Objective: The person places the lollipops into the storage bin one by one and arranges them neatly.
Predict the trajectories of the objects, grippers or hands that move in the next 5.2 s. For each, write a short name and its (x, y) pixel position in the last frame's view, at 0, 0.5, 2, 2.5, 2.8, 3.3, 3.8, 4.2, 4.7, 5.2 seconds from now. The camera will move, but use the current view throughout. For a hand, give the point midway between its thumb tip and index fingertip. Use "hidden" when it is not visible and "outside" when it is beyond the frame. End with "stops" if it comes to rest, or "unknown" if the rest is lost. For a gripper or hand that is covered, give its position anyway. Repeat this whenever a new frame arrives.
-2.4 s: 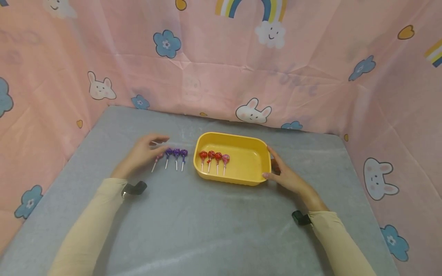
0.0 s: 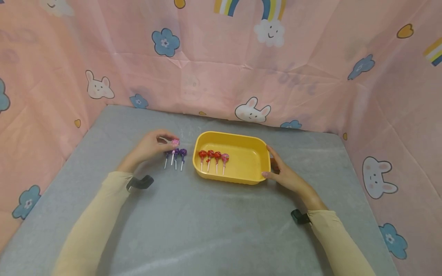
pink lollipop: (175, 147) (190, 146) (227, 145) (233, 148) (234, 152) (234, 156) (233, 160) stops
left hand: (185, 143) (201, 142) (237, 141) (242, 144) (243, 148) (243, 153) (242, 156) stops

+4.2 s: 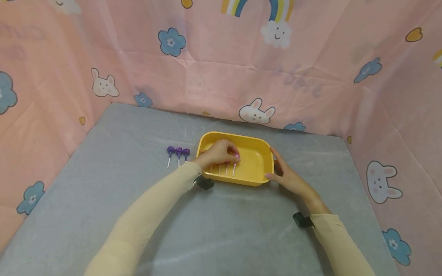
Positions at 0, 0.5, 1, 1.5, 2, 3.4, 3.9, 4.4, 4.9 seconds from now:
left hand: (245, 158) (245, 159) (244, 160) (244, 160) (244, 160) (204, 135) (188, 139) (181, 144) (181, 147)

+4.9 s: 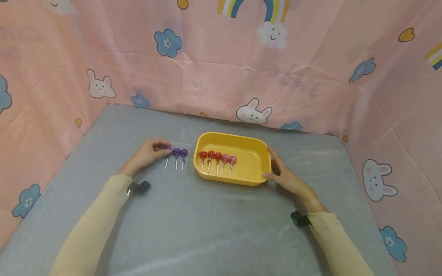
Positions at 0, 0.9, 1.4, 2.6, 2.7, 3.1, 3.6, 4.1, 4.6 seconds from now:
purple lollipop: (168, 155) (168, 154) (170, 146) (204, 140) (208, 141) (220, 143) (232, 146) (241, 150) (244, 155)
left hand: (178, 148) (178, 149) (180, 142) (214, 136) (217, 137) (229, 139) (242, 142) (250, 146) (254, 152)

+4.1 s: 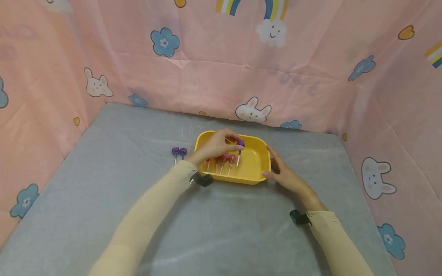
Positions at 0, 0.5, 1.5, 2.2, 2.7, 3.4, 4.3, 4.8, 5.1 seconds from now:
purple lollipop: (240, 149) (244, 154) (242, 158) (240, 161) stops
left hand: (249, 145) (253, 151) (251, 156) (250, 158) (249, 159) (250, 154) (215, 135) (190, 139) (187, 144)

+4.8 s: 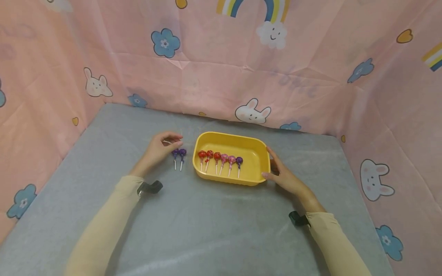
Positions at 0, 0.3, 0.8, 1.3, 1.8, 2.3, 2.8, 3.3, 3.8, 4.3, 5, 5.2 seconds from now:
purple lollipop: (175, 156) (175, 156) (175, 156) (175, 154) (176, 154) (177, 149) (188, 143) (208, 143) (225, 144) (240, 148) (247, 152) (248, 153)
left hand: (190, 140) (186, 144) (185, 149) (185, 150) (185, 149) (187, 145) (198, 138) (217, 138) (233, 139) (248, 145) (256, 148) (257, 149)

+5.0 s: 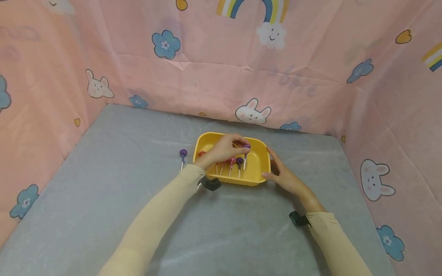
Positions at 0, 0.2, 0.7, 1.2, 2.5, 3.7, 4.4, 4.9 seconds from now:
purple lollipop: (247, 152) (248, 153) (250, 155) (249, 157) (248, 162) (246, 164) stops
left hand: (256, 148) (257, 149) (260, 151) (260, 153) (258, 159) (256, 162) (256, 161) (257, 156)

